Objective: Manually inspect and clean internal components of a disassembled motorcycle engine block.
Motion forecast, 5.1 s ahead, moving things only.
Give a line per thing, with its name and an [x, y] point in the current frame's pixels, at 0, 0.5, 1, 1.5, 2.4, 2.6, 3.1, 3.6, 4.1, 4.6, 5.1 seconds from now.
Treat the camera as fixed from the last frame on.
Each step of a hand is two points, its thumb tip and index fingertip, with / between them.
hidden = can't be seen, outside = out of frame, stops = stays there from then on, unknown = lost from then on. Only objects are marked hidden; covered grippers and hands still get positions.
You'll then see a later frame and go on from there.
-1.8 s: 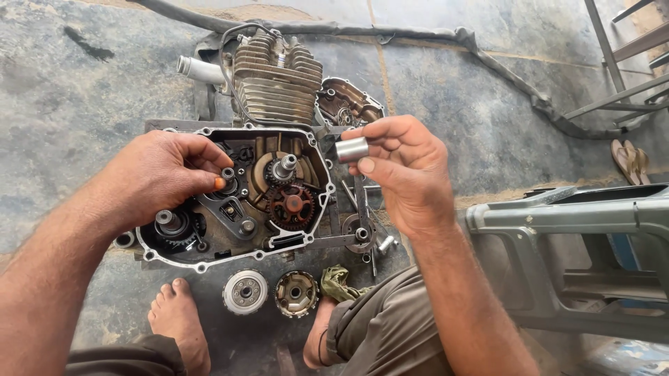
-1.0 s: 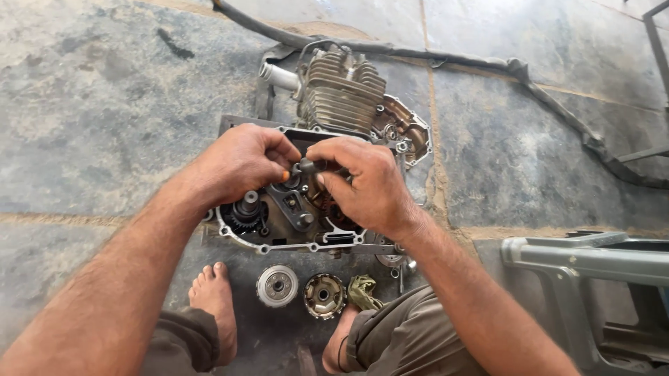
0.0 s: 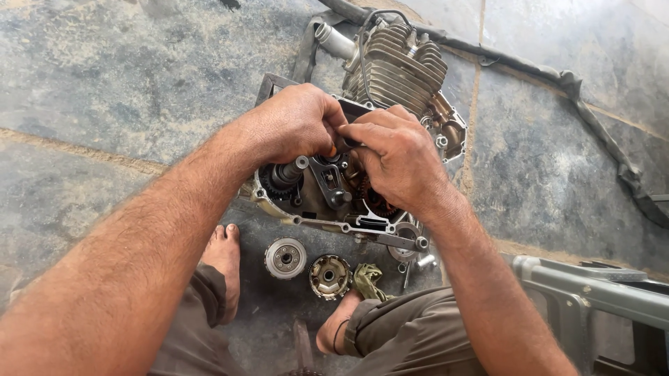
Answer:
cylindrical steel sleeve: [350, 143] [348, 146] [342, 147] [337, 145] [338, 146] [340, 146] [339, 144] [342, 143] [336, 147] stops
left hand: [331, 156]/[340, 138] [326, 157]/[338, 138] [324, 155]/[335, 136] [322, 115]/[333, 102] [323, 119]/[333, 106] [322, 118]/[334, 106] [319, 118]/[332, 104] [319, 110]/[329, 82] [319, 113]/[327, 81] [314, 113]/[326, 79] [312, 113]/[326, 80]
right hand: [353, 148]/[343, 132] [348, 161]/[343, 138] [350, 162]/[341, 134] [342, 160]/[342, 134] [349, 159]/[345, 136] [345, 164]/[343, 135] [339, 167]/[340, 123] [341, 161]/[348, 141] [341, 160]/[339, 134] [330, 150]/[352, 130] [328, 149]/[344, 136]

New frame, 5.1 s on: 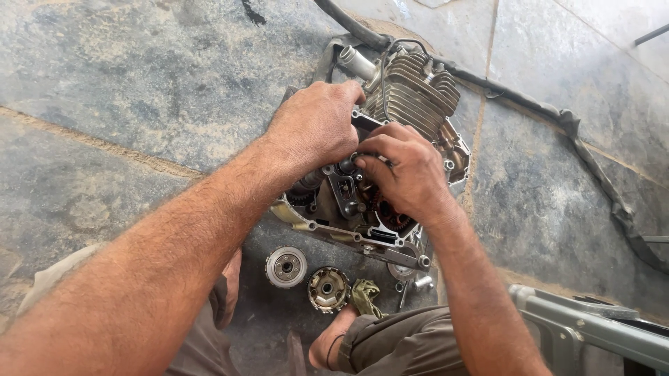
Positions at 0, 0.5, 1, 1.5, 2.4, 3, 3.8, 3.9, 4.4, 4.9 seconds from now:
left hand: [339, 127]/[354, 99] [345, 128]/[352, 106] [339, 129]/[350, 106] [352, 142]/[348, 122] [336, 153]/[347, 145] [347, 186]/[357, 166] [350, 186]/[344, 169] [348, 189]/[337, 171] [347, 184]/[350, 168] [350, 184]/[355, 169]
right hand: [352, 160]/[366, 151] [354, 179]/[360, 150] [355, 182]/[361, 147] [353, 185]/[362, 155] [365, 182]/[369, 154] [353, 175]/[373, 171] [357, 173]/[378, 177] [358, 172]/[378, 176] [365, 177]/[369, 165] [357, 171]/[371, 170]

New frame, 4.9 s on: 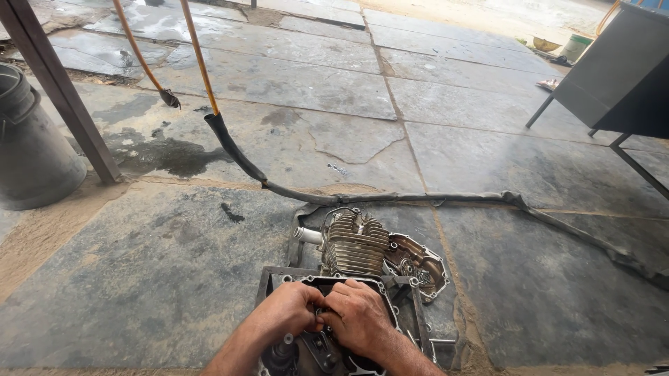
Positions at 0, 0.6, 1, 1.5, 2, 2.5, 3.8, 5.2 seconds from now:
left hand: [321, 330]/[323, 313] [321, 332]/[323, 313] [321, 331]/[323, 313] [322, 332]/[323, 315] [322, 333]/[322, 320] [322, 333]/[320, 318] [313, 329]/[315, 308] [295, 281]/[305, 268]
right hand: [318, 317]/[331, 312] [324, 321]/[329, 311] [329, 321]/[327, 310] [331, 320]/[327, 310] [330, 321]/[326, 311] [331, 322]/[326, 310] [332, 318]/[320, 304] [331, 330]/[324, 306]

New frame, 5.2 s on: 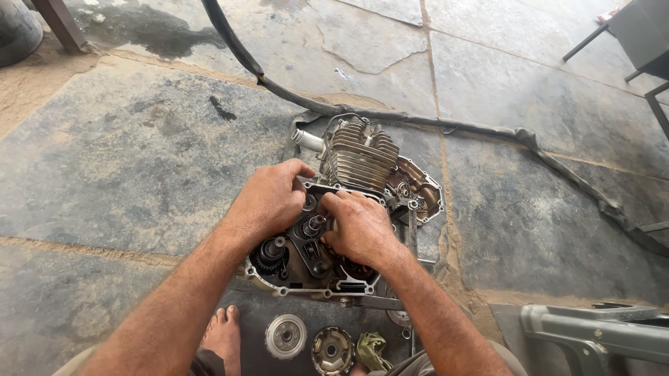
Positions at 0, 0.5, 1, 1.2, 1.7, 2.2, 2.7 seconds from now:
left hand: [298, 185]/[309, 174] [300, 186]/[310, 168] [299, 187]/[307, 163] [298, 184]/[306, 160] [325, 198]/[321, 168] [325, 195]/[316, 157] [324, 196]/[311, 154]

